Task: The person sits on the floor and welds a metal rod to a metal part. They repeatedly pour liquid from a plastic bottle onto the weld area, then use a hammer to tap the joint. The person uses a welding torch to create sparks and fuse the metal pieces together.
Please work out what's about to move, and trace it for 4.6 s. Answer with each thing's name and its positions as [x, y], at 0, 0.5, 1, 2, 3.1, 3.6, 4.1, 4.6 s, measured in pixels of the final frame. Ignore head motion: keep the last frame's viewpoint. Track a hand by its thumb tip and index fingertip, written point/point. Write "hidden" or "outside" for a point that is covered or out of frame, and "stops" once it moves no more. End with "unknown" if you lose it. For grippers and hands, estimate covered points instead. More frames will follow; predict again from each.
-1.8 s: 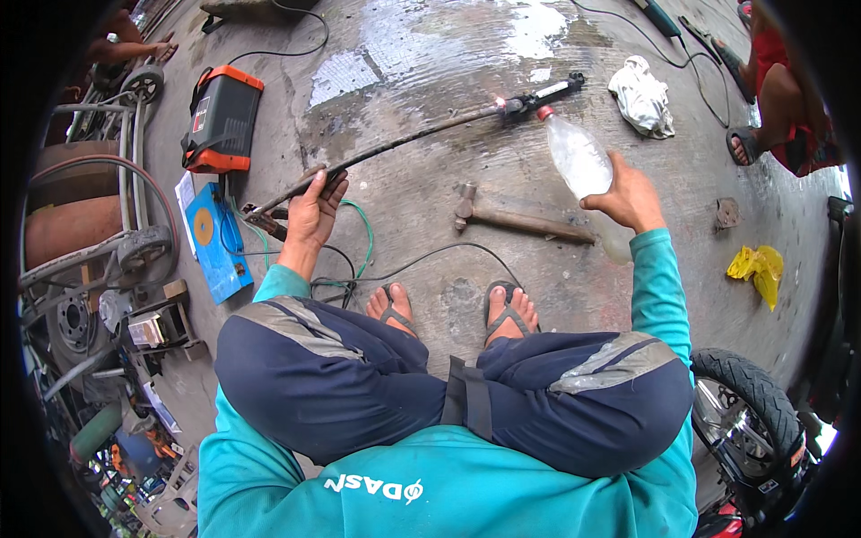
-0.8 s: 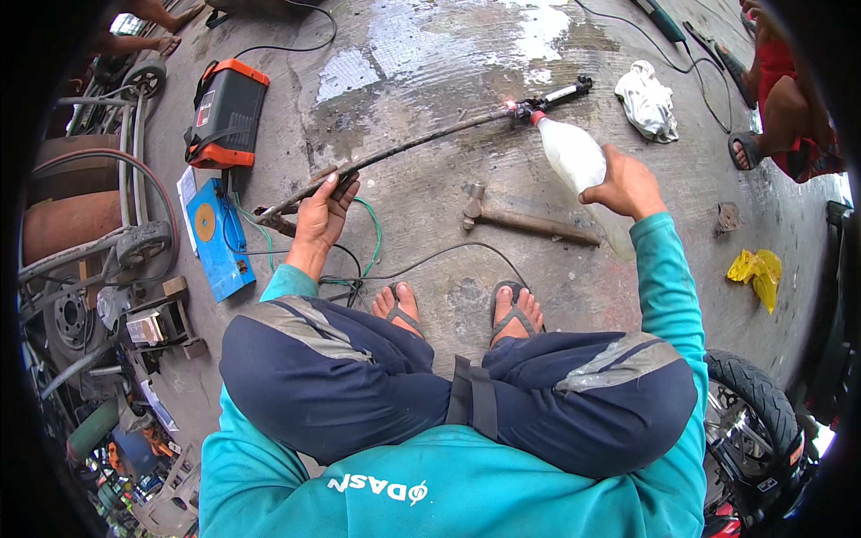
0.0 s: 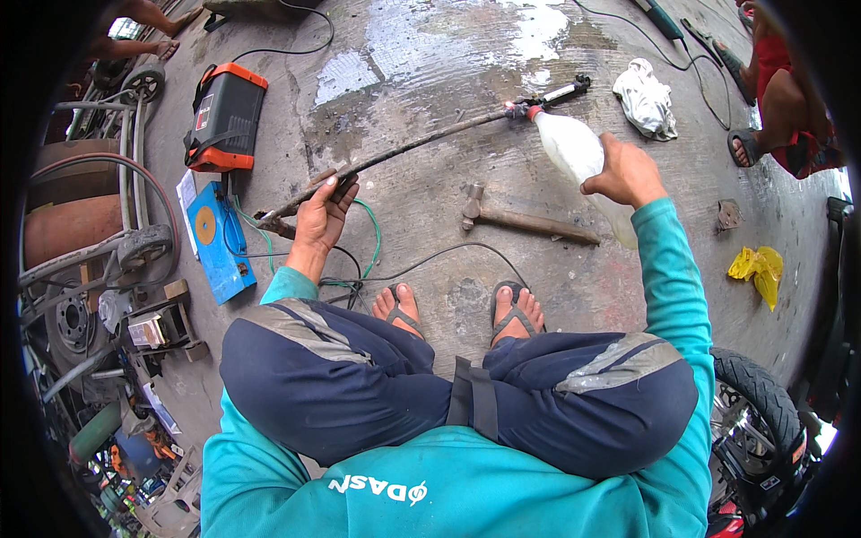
long metal rod with joint end: [420, 140] [420, 140] [420, 138] [421, 142] [423, 138] [421, 137] [434, 129] [433, 127]
plastic bottle with red cap: [573, 149] [575, 146] [577, 145] [581, 159] [577, 146] [576, 155] [655, 159] [676, 171]
left hand: [331, 180]/[334, 171] [331, 181]/[335, 171] [330, 182]/[334, 172] [328, 181]/[333, 173] [329, 178]/[333, 170] [327, 177]/[333, 170] [318, 166]/[324, 162] [316, 164]/[325, 161]
right hand: [591, 188]/[607, 150] [592, 186]/[609, 148] [595, 184]/[611, 146] [599, 199]/[613, 160] [597, 183]/[611, 145] [595, 196]/[610, 157] [621, 176]/[664, 157] [640, 198]/[682, 201]

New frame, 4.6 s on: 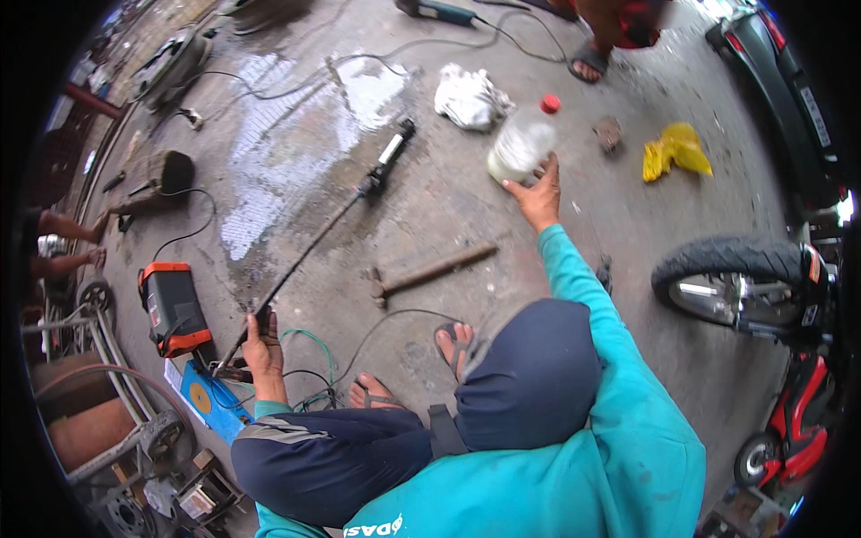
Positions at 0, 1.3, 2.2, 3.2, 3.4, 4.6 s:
long metal rod with joint end: [320, 237] [297, 255] [301, 249] stops
plastic bottle with red cap: [523, 143] [506, 153] stops
black welding electrode holder: [604, 274] [471, 201] [415, 196] [419, 196] [414, 195] [410, 194]
right hand: [512, 187]/[552, 160] [491, 234]/[488, 205] [440, 218]/[427, 184] stops

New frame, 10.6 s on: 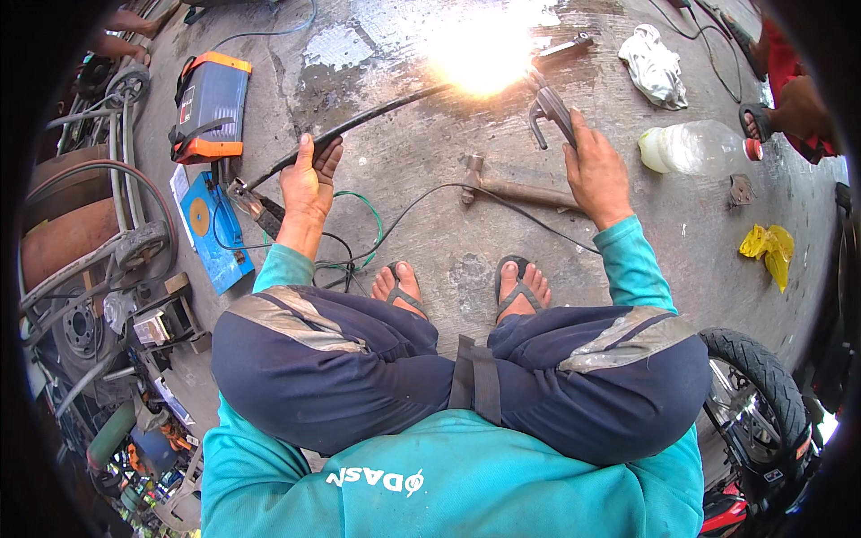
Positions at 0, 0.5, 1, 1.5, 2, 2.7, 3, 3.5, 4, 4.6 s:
long metal rod with joint end: [410, 98] [409, 98] [411, 98] [412, 98] [407, 101] [411, 110] [409, 103] [401, 100] [363, 73] [359, 78]
black welding electrode holder: [553, 108] [551, 107] [551, 108] [550, 107] [556, 115] [574, 111] [581, 109] [552, 105] [548, 105] [541, 106]
left hand: [305, 136]/[315, 139] [303, 137]/[315, 139] [305, 137]/[318, 139] [306, 137]/[318, 139] [306, 137]/[317, 141] [315, 149]/[316, 133] [312, 143]/[319, 137] [293, 133]/[306, 137] [268, 77]/[278, 101] [279, 85]/[284, 97]
right hand: [569, 149]/[575, 109] [567, 148]/[573, 110] [567, 148]/[572, 109] [565, 148]/[571, 108] [566, 152]/[569, 111] [580, 149]/[593, 120] [587, 148]/[599, 121] [569, 149]/[578, 112] [564, 147]/[573, 109] [560, 146]/[566, 109]

